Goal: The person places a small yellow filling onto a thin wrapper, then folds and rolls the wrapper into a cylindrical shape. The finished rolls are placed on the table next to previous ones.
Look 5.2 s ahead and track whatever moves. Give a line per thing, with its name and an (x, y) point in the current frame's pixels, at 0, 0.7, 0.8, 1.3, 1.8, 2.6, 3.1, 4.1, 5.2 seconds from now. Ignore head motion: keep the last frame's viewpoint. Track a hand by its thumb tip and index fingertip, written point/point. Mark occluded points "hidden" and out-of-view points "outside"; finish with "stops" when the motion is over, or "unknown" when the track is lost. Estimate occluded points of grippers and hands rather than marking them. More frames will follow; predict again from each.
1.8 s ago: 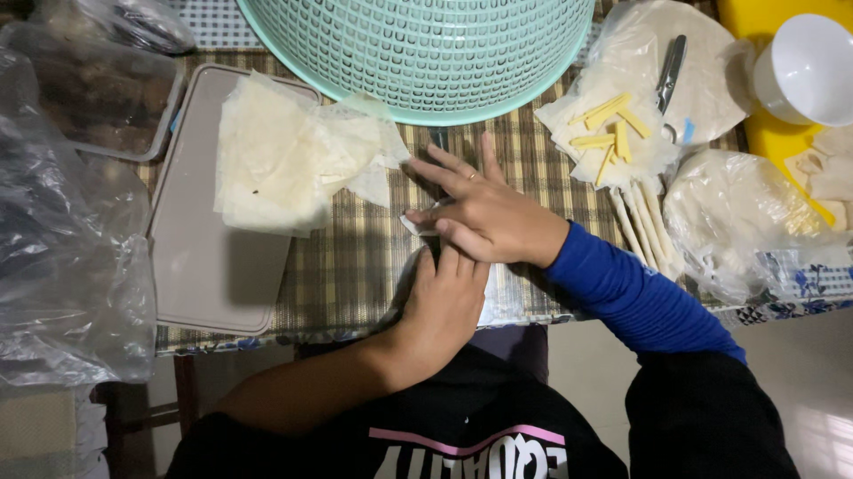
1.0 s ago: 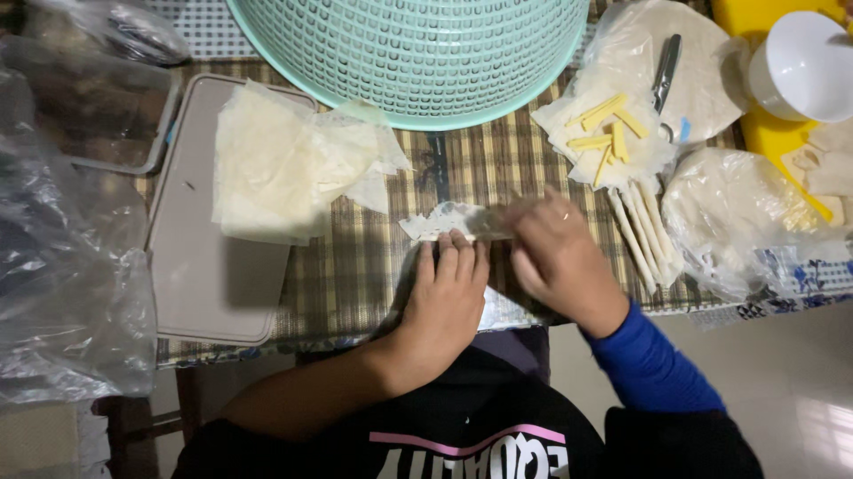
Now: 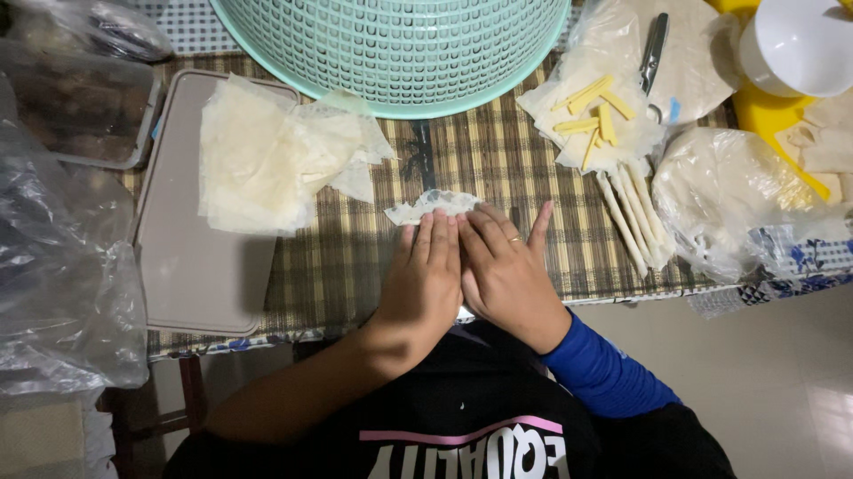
thin wrapper rolled around filling: (437, 210) (447, 207) (447, 208) (448, 208) (443, 207) (444, 200) (442, 194) (441, 178) (454, 186)
left hand: (458, 266)/(449, 217) (453, 260)/(448, 212) (454, 258)/(447, 211) (456, 249)/(448, 198) (450, 264)/(434, 204) (451, 249)/(430, 190) (445, 243)/(431, 180) (445, 220)/(430, 152) (459, 246)/(434, 184)
right hand: (466, 262)/(464, 217) (473, 263)/(461, 214) (475, 261)/(462, 212) (466, 253)/(462, 198) (454, 266)/(458, 207) (452, 244)/(451, 193) (448, 236)/(449, 182) (448, 213)/(448, 158) (480, 221)/(480, 153)

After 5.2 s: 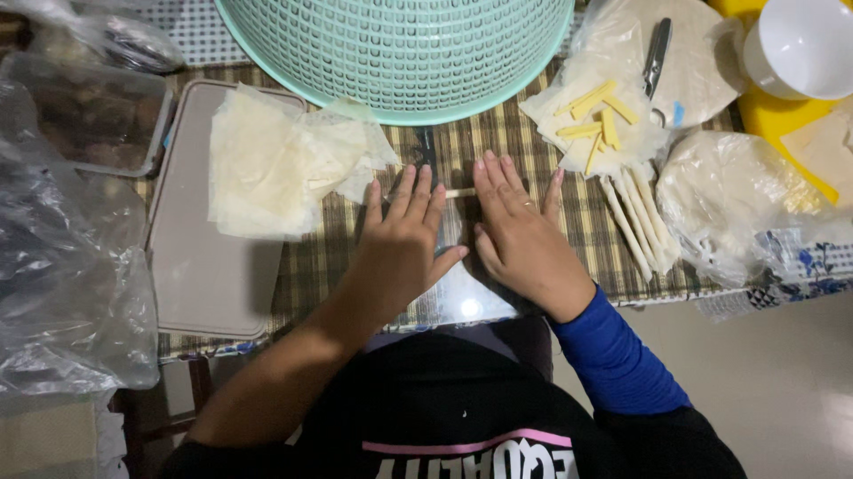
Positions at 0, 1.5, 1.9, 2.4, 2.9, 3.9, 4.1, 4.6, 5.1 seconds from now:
thin wrapper rolled around filling: (456, 194) (461, 248) (463, 257) (500, 282) (641, 227) (639, 235) (627, 239) stops
thin triangular wrapper: hidden hidden hidden hidden hidden hidden hidden (246, 153) (258, 135)
left hand: (461, 253)/(437, 192) (462, 250)/(463, 249) (481, 274)/(479, 252) (508, 288)/(501, 283) (524, 286)/(511, 215) (490, 272)/(481, 235) (438, 234)/(432, 249) (269, 176)/(251, 159) (250, 158)/(251, 159)
right hand: (482, 229)/(482, 162) (483, 257)/(471, 227) (500, 268)/(496, 250) (522, 295)/(523, 285) (640, 241)/(649, 236) (630, 245)/(642, 237) (584, 257)/(602, 238) (538, 266)/(554, 245) (537, 275)/(550, 255)

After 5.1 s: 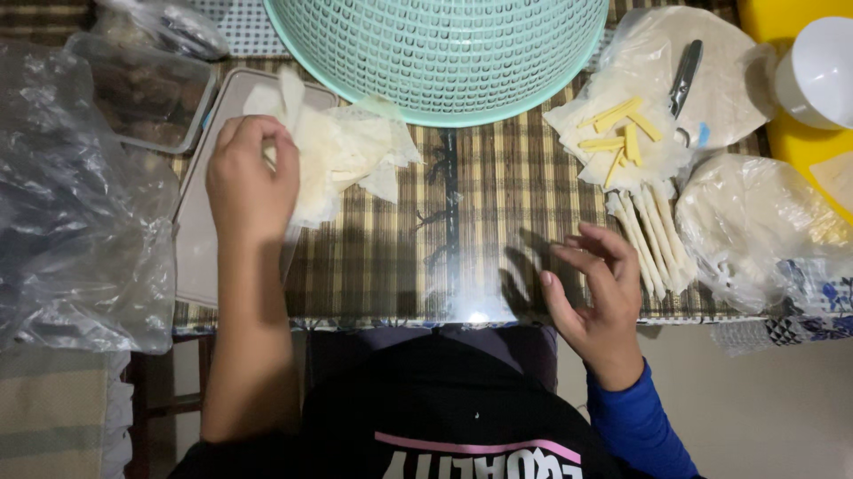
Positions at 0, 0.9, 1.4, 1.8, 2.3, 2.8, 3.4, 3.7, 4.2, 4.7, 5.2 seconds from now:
thin triangular wrapper: (289, 117) (542, 225) (537, 238) (496, 249) (465, 234) (469, 233) (474, 228) stops
thin triangular wrapper: (293, 128) (439, 282) (322, 132) stops
thin yellow cheese strip: (613, 168) (613, 168) (613, 168) (613, 168) (613, 168) (613, 168) (614, 168) (615, 169) (616, 169) (554, 213) (480, 265)
left hand: (280, 138)/(281, 139) (453, 258)/(455, 211) (414, 221)/(392, 161) (458, 259)/(458, 257) (434, 241)/(439, 240) (454, 276)/(467, 248) (488, 315)/(494, 251) (472, 282)/(470, 239) (472, 285)/(470, 246) (466, 274)/(466, 243) (456, 274)/(456, 251)
right hand: (547, 271)/(561, 251) (543, 232)/(543, 214) (551, 243)/(541, 239) (525, 256)/(518, 250) (498, 272)/(482, 253) (529, 258)/(508, 234) (603, 149)/(608, 134) (627, 166)/(639, 172) (615, 168)/(629, 181) (600, 199)/(601, 205) (508, 256)/(508, 244)

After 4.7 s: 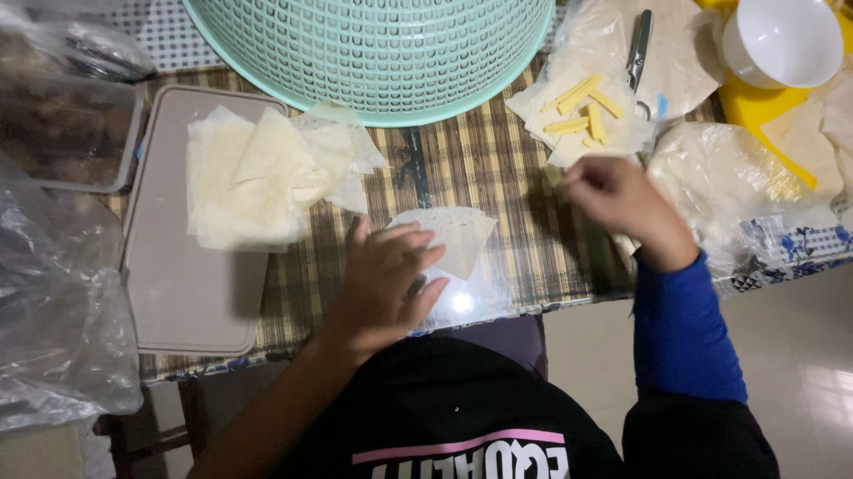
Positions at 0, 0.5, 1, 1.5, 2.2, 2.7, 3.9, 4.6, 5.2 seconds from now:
thin yellow cheese strip: (525, 205) (457, 273) (462, 270) (466, 270) hidden hidden hidden hidden hidden
left hand: (444, 284)/(441, 252) (433, 283)/(430, 259) (445, 279)/(441, 271) (456, 303)/(456, 282) (451, 292)/(448, 277) (444, 284)/(449, 275) (454, 272)/(438, 270) (452, 270)/(437, 266) (452, 273)/(443, 269)
right hand: (566, 187)/(567, 193) (485, 260)/(483, 247) (485, 275)/(480, 259) (480, 302)/(469, 285) (466, 288)/(465, 272) (472, 288)/(467, 273) (463, 271)/(469, 259) (468, 281)/(468, 266) (467, 282)/(467, 265)

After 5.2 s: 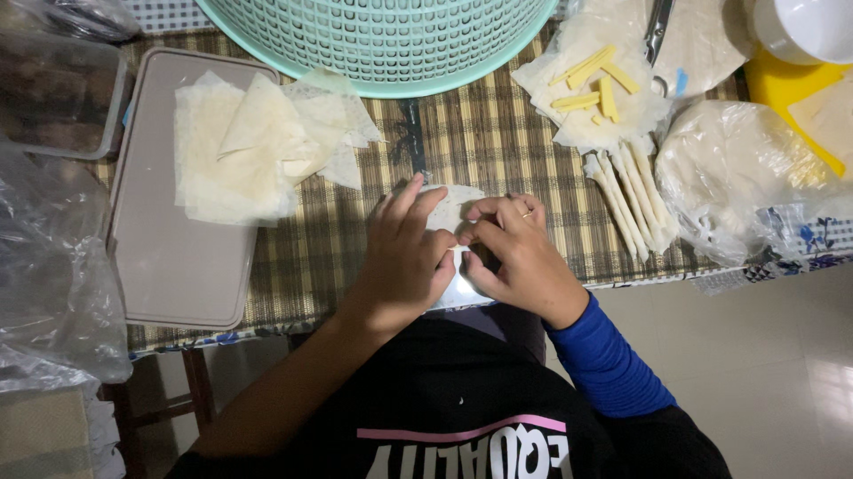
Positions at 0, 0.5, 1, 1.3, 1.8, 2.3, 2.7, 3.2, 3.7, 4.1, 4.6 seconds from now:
left hand: (453, 250)/(444, 245) (454, 249)/(442, 246) (459, 244)/(442, 245) (464, 244)/(447, 243) (457, 242)/(441, 240) (459, 237)/(448, 236) (456, 247)/(444, 244) (449, 247)/(439, 241) (449, 242)/(442, 230) (445, 266)/(442, 230) (452, 273)/(441, 219)
right hand: (467, 260)/(468, 242) (461, 251)/(466, 241) (461, 248)/(468, 242) (461, 247)/(468, 241) (463, 250)/(466, 238) (462, 250)/(462, 235) (463, 250)/(462, 237) (464, 250)/(457, 232) (464, 258)/(453, 224) (463, 262)/(454, 231) (460, 258)/(453, 220)

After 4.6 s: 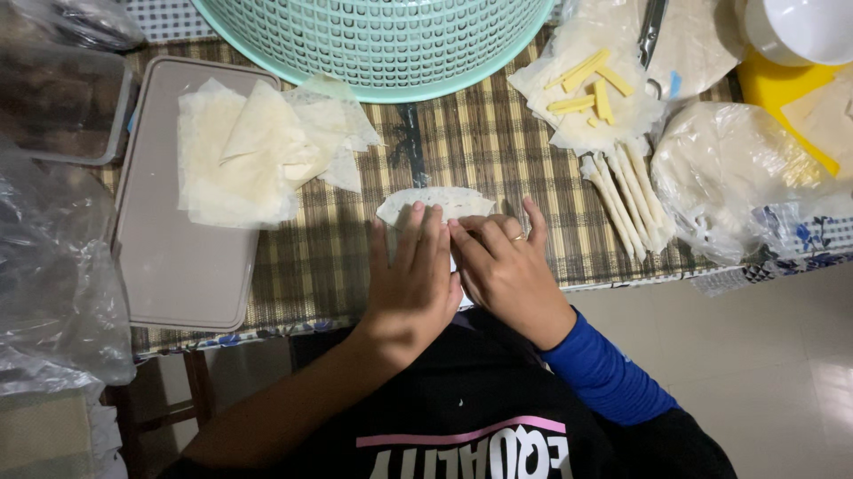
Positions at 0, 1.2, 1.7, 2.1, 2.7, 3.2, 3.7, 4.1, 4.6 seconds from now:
thin triangular wrapper: (440, 208) (435, 208) (436, 205) (431, 205) (437, 205) (434, 207) (428, 207) (428, 207) (419, 207)
left hand: (453, 276)/(442, 222) (443, 275)/(426, 219) (443, 267)/(424, 205) (460, 291)/(457, 222) (464, 274)/(448, 211) (454, 259)/(447, 208) (464, 260)/(442, 208) (470, 264)/(453, 209) (478, 271)/(453, 243)
right hand: (461, 260)/(454, 223) (464, 265)/(450, 223) (458, 256)/(447, 208) (464, 257)/(447, 210) (531, 224)/(510, 168) (817, 44)/(813, 23) (781, 5)/(772, 40) (675, 41)/(629, 27) (421, 212)/(396, 215)

